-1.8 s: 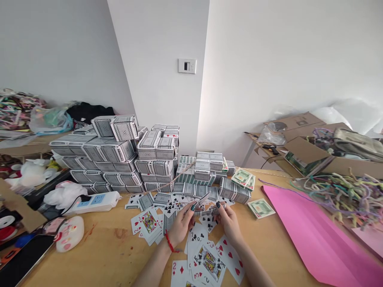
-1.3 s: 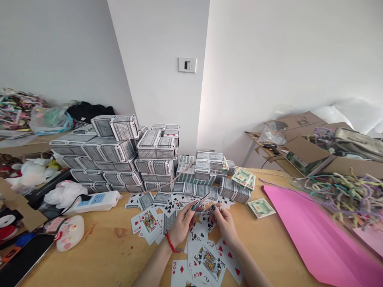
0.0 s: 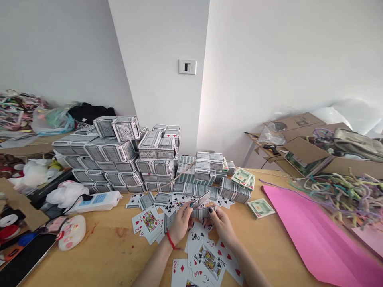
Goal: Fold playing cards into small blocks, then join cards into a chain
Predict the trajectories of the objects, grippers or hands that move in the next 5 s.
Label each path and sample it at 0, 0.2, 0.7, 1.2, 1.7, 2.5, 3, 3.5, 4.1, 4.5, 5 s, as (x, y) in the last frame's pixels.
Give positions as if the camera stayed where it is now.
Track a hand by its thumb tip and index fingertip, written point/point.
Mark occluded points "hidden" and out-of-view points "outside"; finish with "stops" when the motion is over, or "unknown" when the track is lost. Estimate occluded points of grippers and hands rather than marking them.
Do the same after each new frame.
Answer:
chain of folded playing cards: (201, 210) (201, 210) (201, 210) (195, 202) (196, 205) (192, 224) (194, 236) stops
black spades playing card: (209, 219) (209, 219) (209, 219) (209, 219) (209, 219) (214, 218) (224, 199) (221, 203) (217, 207) (215, 208) (212, 208)
left hand: (191, 207)/(197, 203) (190, 203)/(195, 213) (191, 204)/(193, 212) (189, 203)/(191, 196) (191, 209)/(188, 193) (189, 204)/(197, 204) (195, 211)/(203, 210) (196, 212)/(203, 213) (197, 213)/(205, 213) stops
right hand: (211, 210)/(207, 217) (209, 213)/(206, 214) (205, 213)/(206, 218) (217, 206)/(217, 205) (215, 227)/(219, 209) (219, 211)/(221, 213) (230, 200)/(227, 200) (229, 202)/(225, 201) (232, 204)/(223, 204) (232, 208)/(218, 206) (227, 212)/(213, 207)

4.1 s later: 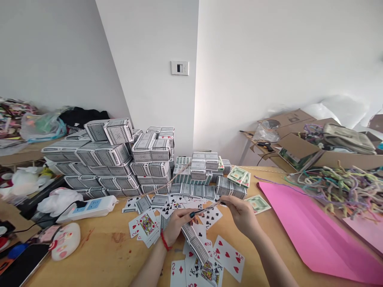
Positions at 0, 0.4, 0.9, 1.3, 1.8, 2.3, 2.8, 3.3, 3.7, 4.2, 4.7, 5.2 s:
black spades playing card: (211, 206) (209, 207) (206, 207) (206, 207) (206, 208) (201, 206) hidden hidden hidden hidden hidden hidden
left hand: (194, 213)/(202, 213) (194, 213)/(203, 213) (195, 212)/(203, 215) (195, 212)/(203, 215) (195, 212)/(202, 215) (193, 209)/(200, 217) (190, 207)/(196, 215) (194, 211)/(201, 225) (196, 213)/(203, 226) (198, 216)/(206, 236) (198, 215)/(204, 234) (196, 212)/(206, 231)
right hand: (228, 202)/(219, 203) (228, 206)/(215, 205) (224, 210)/(210, 206) (223, 214)/(214, 213) (221, 217)/(213, 215) (214, 218)/(202, 202) (212, 206)/(203, 196) (208, 208)/(204, 201) (208, 208)/(206, 206) (210, 210)/(198, 211) (209, 208)/(197, 208) (217, 201)/(205, 200)

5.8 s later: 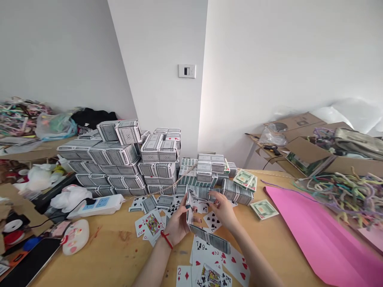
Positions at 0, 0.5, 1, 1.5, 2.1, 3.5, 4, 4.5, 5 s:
chain of folded playing cards: (197, 231) (192, 235) (188, 233) (191, 234) (197, 234) (190, 238) (189, 239) (188, 239) (187, 242)
folded gray-backed playing card: (203, 194) (204, 193) (209, 198) (210, 201) (207, 205) stops
right hand: (211, 203)/(208, 195) (210, 194)/(206, 192) (217, 199)/(214, 201) (217, 204)/(214, 206) (212, 210)/(209, 209) (214, 209)/(210, 206) stops

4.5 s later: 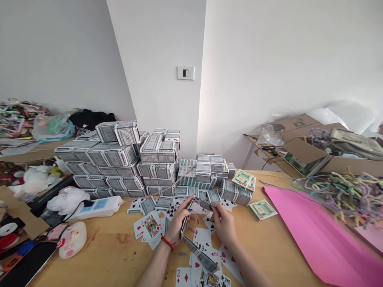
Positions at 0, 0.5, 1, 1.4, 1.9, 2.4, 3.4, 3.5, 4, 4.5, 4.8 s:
chain of folded playing cards: (187, 241) (187, 244) (186, 244) (187, 245) (181, 246) (179, 245) (179, 246) (179, 245) (179, 245) (176, 242) (176, 242)
black spades playing card: (209, 222) (209, 222) (209, 222) (209, 222) (209, 222) (209, 222) (217, 221) (217, 221) (220, 227) (212, 204) (203, 204)
left hand: (190, 211)/(193, 196) (191, 213)/(194, 196) (193, 215)/(199, 200) (193, 214)/(197, 198) (193, 208)/(195, 203) (190, 204)/(190, 203) (189, 204)/(191, 202) (189, 204)/(191, 202) (188, 204)/(191, 202) (184, 203)/(186, 199) (187, 204)/(189, 201)
right hand: (214, 209)/(210, 207) (214, 209)/(211, 208) (212, 210)/(208, 208) (210, 211)/(204, 207) (206, 210)/(203, 203) (221, 231)/(211, 213) (223, 229)/(216, 217) (226, 228)/(216, 214) (225, 229)/(222, 221) (217, 207)/(214, 209) (219, 216)/(210, 215)

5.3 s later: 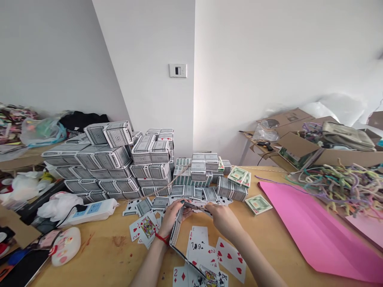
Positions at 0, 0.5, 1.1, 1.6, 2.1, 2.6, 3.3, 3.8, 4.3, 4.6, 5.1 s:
chain of folded playing cards: (174, 243) (174, 245) (175, 245) (175, 244) (179, 245) (179, 244) (179, 247) (181, 245) (182, 247) (182, 247) (178, 242)
left hand: (184, 204)/(186, 201) (187, 206)/(189, 202) (188, 206)/(190, 202) (189, 206)/(192, 202) (190, 205)/(194, 201) (187, 204)/(192, 196) (192, 208)/(198, 202) (188, 204)/(193, 199) (188, 205)/(193, 199) (189, 205)/(194, 200) (184, 201)/(189, 197)
right hand: (218, 216)/(208, 214) (218, 218)/(212, 221) (218, 220)/(213, 222) (216, 218)/(211, 219) (208, 215)/(205, 219) (206, 208)/(201, 210) (208, 210)/(203, 199) (211, 207)/(203, 206) (212, 211)/(202, 207) (212, 210)/(203, 207) (209, 205)/(204, 208)

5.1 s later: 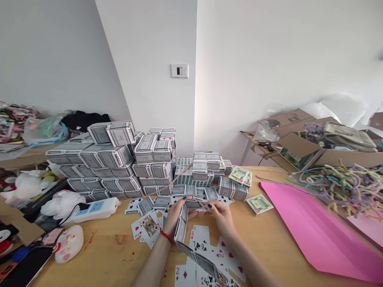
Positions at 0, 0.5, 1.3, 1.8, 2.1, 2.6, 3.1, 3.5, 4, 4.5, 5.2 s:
chain of folded playing cards: (180, 241) (182, 244) (179, 242) (171, 241) (166, 240) (165, 241) (166, 240) (167, 240) (169, 240) (172, 241) (176, 243)
black spades playing card: (202, 205) (204, 204) (205, 202) (210, 199) (204, 201) (198, 204) (198, 207) (198, 204) (199, 203) (201, 204) (202, 206)
left hand: (186, 200)/(191, 196) (191, 203)/(196, 200) (188, 203)/(192, 198) (182, 200)/(186, 198) (178, 201)/(182, 201) (178, 203)/(179, 202) (177, 199)/(179, 200) unknown
right hand: (210, 204)/(206, 207) (216, 206)/(207, 205) (220, 203)/(214, 202) (219, 202)/(216, 201) (219, 204)/(216, 204) (218, 209)/(211, 209) (216, 216)/(202, 211) (220, 213)/(206, 206) (224, 213)/(210, 207) (227, 218)/(215, 214) (223, 217)/(212, 215)

